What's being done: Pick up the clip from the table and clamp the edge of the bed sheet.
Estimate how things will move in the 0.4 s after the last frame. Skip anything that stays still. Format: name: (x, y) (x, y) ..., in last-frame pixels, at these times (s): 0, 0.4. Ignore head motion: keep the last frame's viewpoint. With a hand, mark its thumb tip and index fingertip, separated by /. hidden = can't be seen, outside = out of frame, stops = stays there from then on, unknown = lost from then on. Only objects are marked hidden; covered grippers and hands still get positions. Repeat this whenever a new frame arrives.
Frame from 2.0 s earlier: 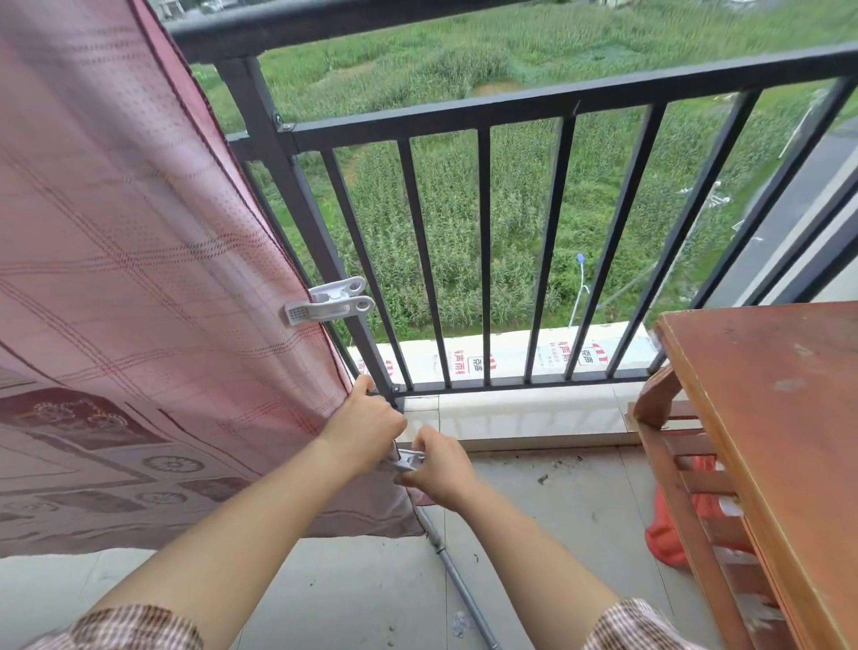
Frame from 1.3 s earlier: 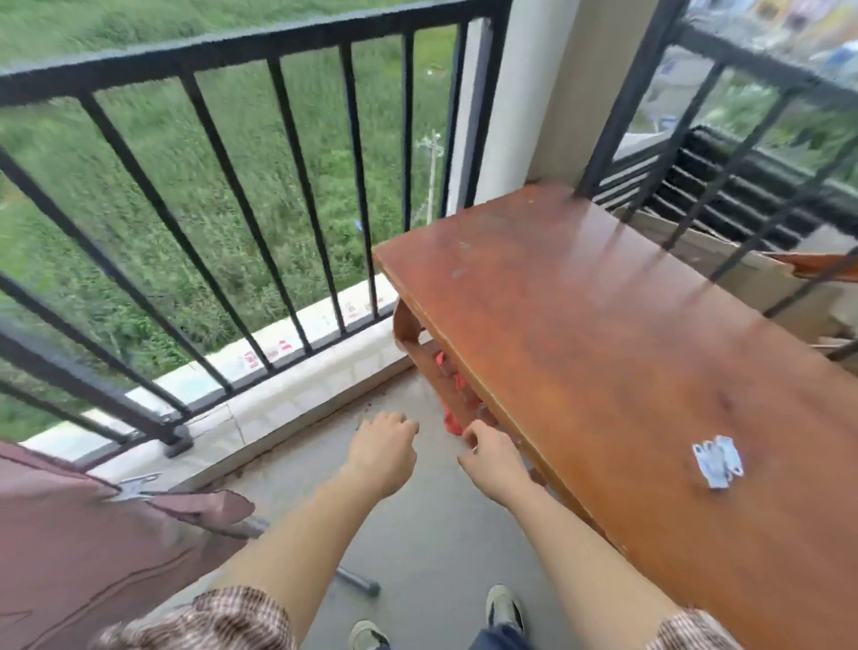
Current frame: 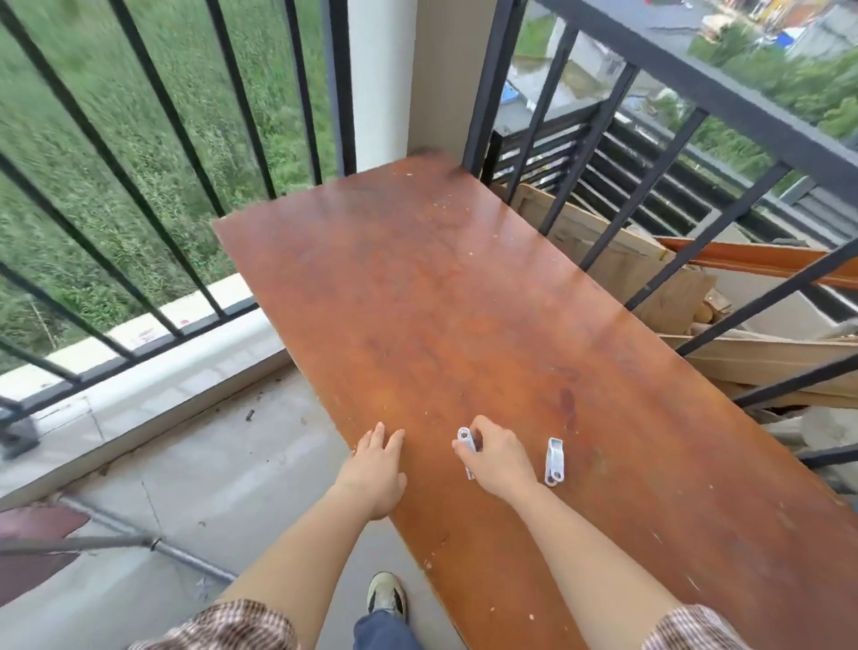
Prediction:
white plastic clip: (466, 444) (223, 457)
left hand: (400, 468)/(399, 424) (185, 491)/(191, 453)
right hand: (460, 438)/(477, 447) (251, 438)/(274, 428)

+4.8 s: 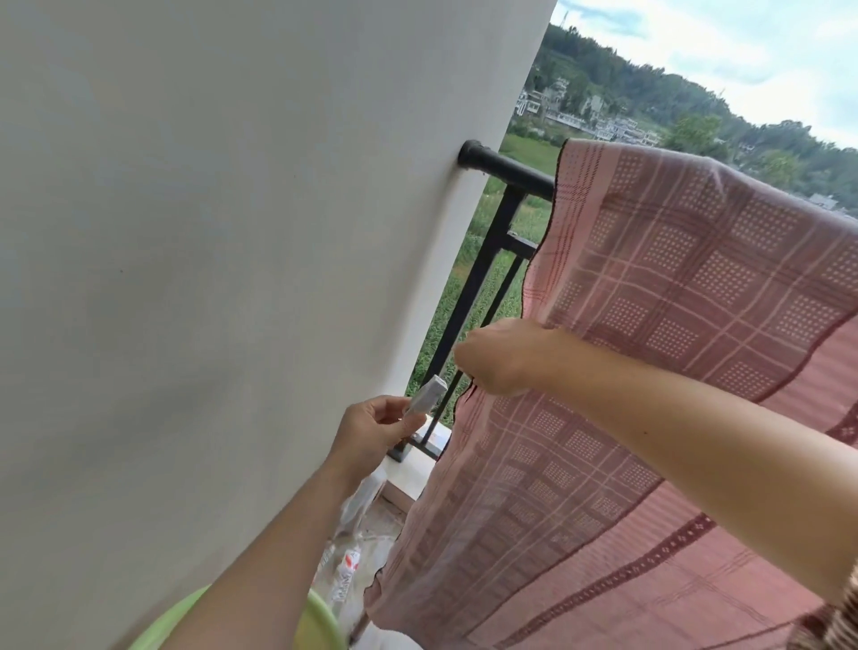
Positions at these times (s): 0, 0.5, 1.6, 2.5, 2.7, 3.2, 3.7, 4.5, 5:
white plastic clip: (426, 398) (458, 411) stops
pink floral bed sheet: (643, 402) (657, 425) (660, 433) stops
left hand: (424, 417)/(418, 410) (457, 425)/(446, 415) (578, 498)/(583, 463) outside unknown
right hand: (491, 353)/(487, 370) (500, 352)/(489, 374) (648, 544)/(631, 504) unknown

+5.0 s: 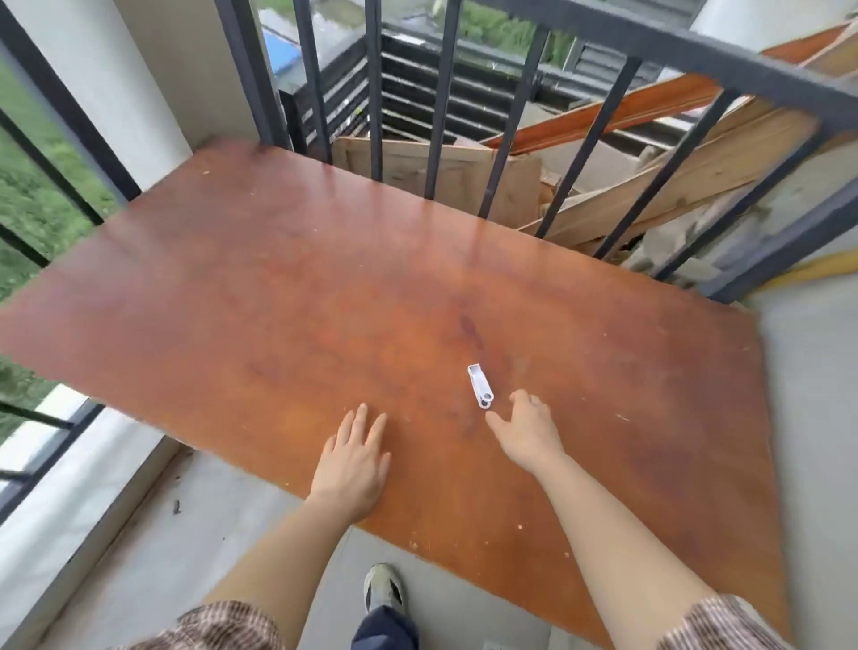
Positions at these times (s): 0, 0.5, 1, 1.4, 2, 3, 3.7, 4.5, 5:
white plastic clip: (480, 385) (471, 376) (326, 464) outside hidden hidden hidden hidden hidden
left hand: (389, 444)/(383, 405) (388, 437)/(375, 401) (248, 537)/(240, 491) outside unknown
right hand: (490, 410)/(511, 399) (469, 378)/(482, 378) (326, 465)/(337, 477) outside unknown

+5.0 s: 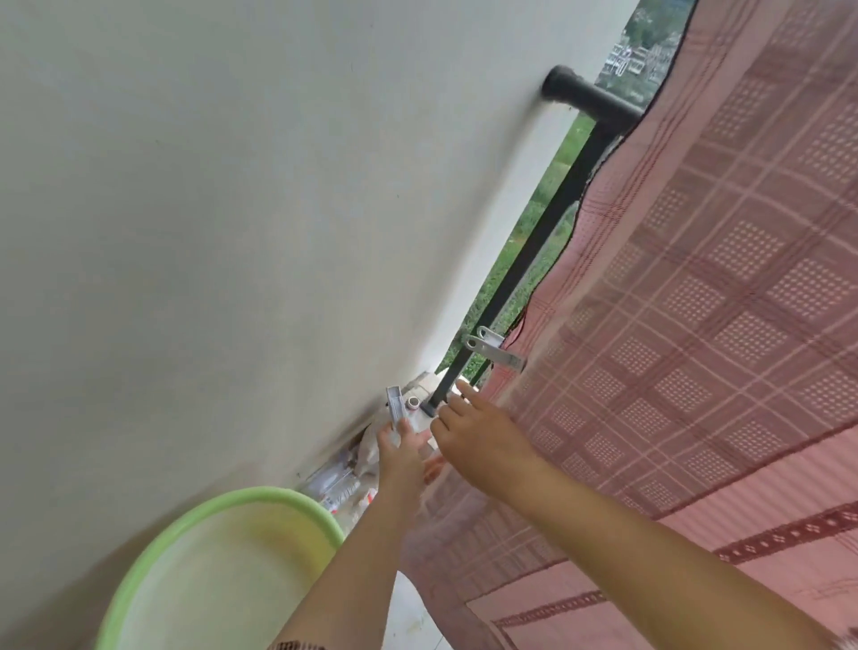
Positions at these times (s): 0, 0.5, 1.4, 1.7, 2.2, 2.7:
white plastic clip: (394, 409) (412, 420) (409, 438) (434, 443) (436, 454) (427, 453)
pink floral bed sheet: (670, 362) (650, 387) (625, 412) (624, 409) (636, 405) (652, 390)
left hand: (409, 416)/(407, 419) (419, 428)/(421, 432) (404, 452)/(402, 436) (427, 450)/(432, 442) (425, 447)/(416, 456) (413, 453)/(422, 426)
right hand: (466, 441)/(454, 434) (459, 411)/(466, 395) (461, 416)/(457, 415) (456, 421)/(455, 416) (459, 423)/(457, 417) (458, 414)/(459, 417)

